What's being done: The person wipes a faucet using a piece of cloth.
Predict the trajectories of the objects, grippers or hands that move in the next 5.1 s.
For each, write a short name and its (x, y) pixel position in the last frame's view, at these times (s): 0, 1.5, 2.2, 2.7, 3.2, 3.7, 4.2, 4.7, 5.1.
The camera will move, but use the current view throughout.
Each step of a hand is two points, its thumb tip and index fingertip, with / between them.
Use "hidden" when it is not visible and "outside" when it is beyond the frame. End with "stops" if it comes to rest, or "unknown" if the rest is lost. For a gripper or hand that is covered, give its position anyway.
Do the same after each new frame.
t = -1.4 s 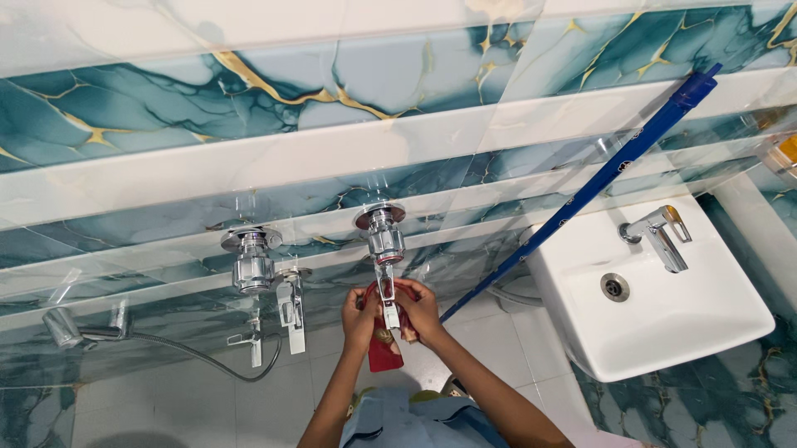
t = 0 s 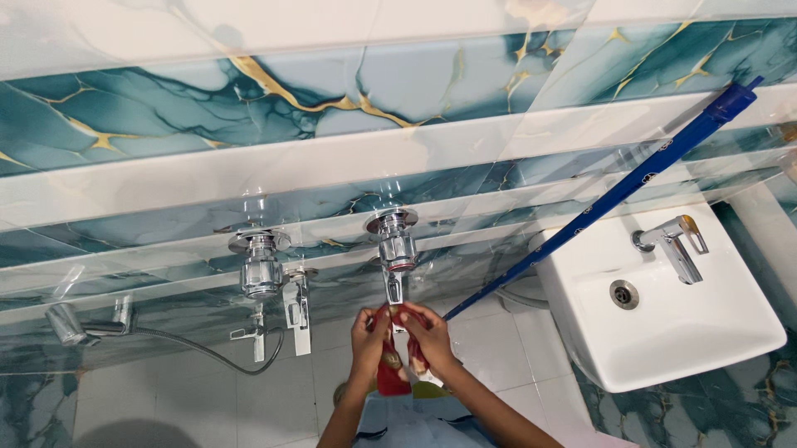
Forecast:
red patterned cloth: (395, 346) (392, 346) (381, 333) (384, 291) (384, 314) (389, 321) (391, 320) (384, 307) (384, 308)
left hand: (387, 313)/(385, 316) (387, 326)/(384, 332) (381, 300)/(376, 307) (370, 295)/(366, 286) (383, 294)/(377, 300) (388, 301)/(381, 303) (386, 297)/(381, 298) (382, 284)/(374, 288) (380, 284)/(371, 288)
right hand: (404, 317)/(403, 306) (402, 327)/(401, 313) (398, 302)/(395, 288) (406, 295)/(398, 281) (404, 291)/(399, 279) (405, 300)/(397, 288) (406, 298)/(399, 286) (403, 275)/(396, 269) (398, 280)/(390, 269)

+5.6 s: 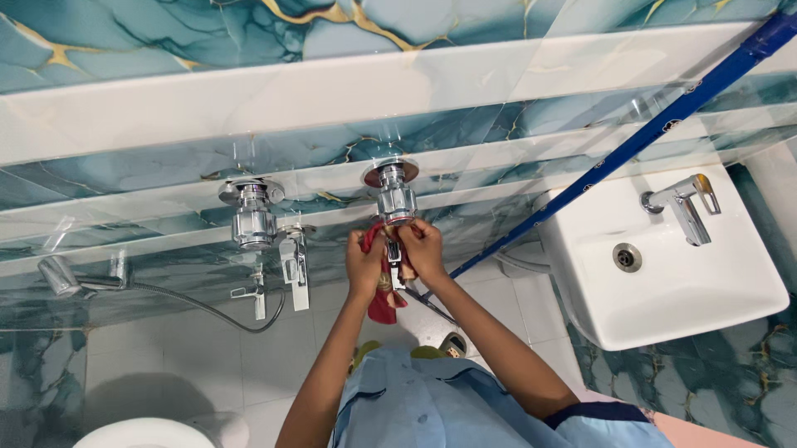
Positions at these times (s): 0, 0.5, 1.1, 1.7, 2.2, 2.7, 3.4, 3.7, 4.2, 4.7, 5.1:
red patterned cloth: (384, 261) (385, 276) (386, 287) (403, 307) (407, 200) (403, 207) (407, 192) (402, 196) (402, 196) (405, 198) (403, 238)
left hand: (381, 237)/(374, 242) (388, 256)/(381, 260) (382, 273)/(376, 282) (392, 311)/(382, 308) (384, 228)/(378, 189) (380, 240)/(368, 213) (387, 247)/(375, 229) (387, 231)/(374, 207) (376, 235)/(368, 211) (382, 236)/(369, 211) (372, 262)/(365, 233)
right hand: (402, 231)/(395, 229) (410, 253)/(403, 243) (405, 273)/(397, 262) (428, 311)/(415, 295) (429, 222)/(435, 205) (420, 242)/(424, 223) (438, 214)/(438, 197) (418, 232)/(421, 218) (417, 234)/(421, 218) (423, 238)/(424, 227) (428, 255)/(426, 243)

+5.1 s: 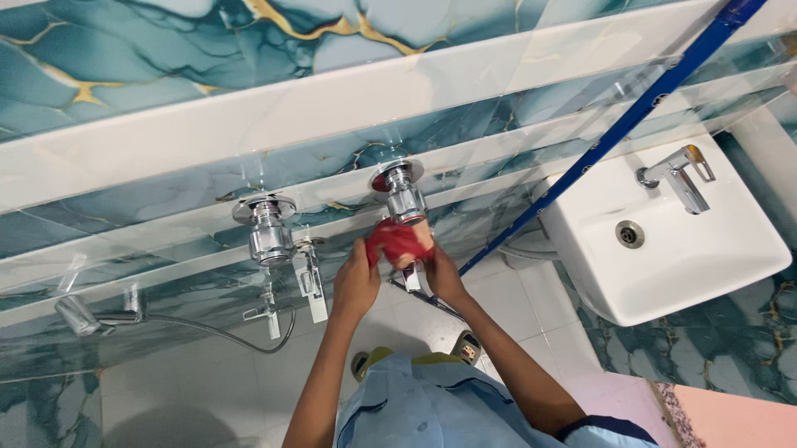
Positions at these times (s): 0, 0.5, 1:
red patterned cloth: (400, 241) (367, 341) (273, 298)
left hand: (372, 268)/(362, 241) (348, 372)/(353, 339) (207, 334)/(205, 301)
right hand: (426, 255)/(422, 243) (364, 389)/(364, 301) (345, 300)/(330, 261)

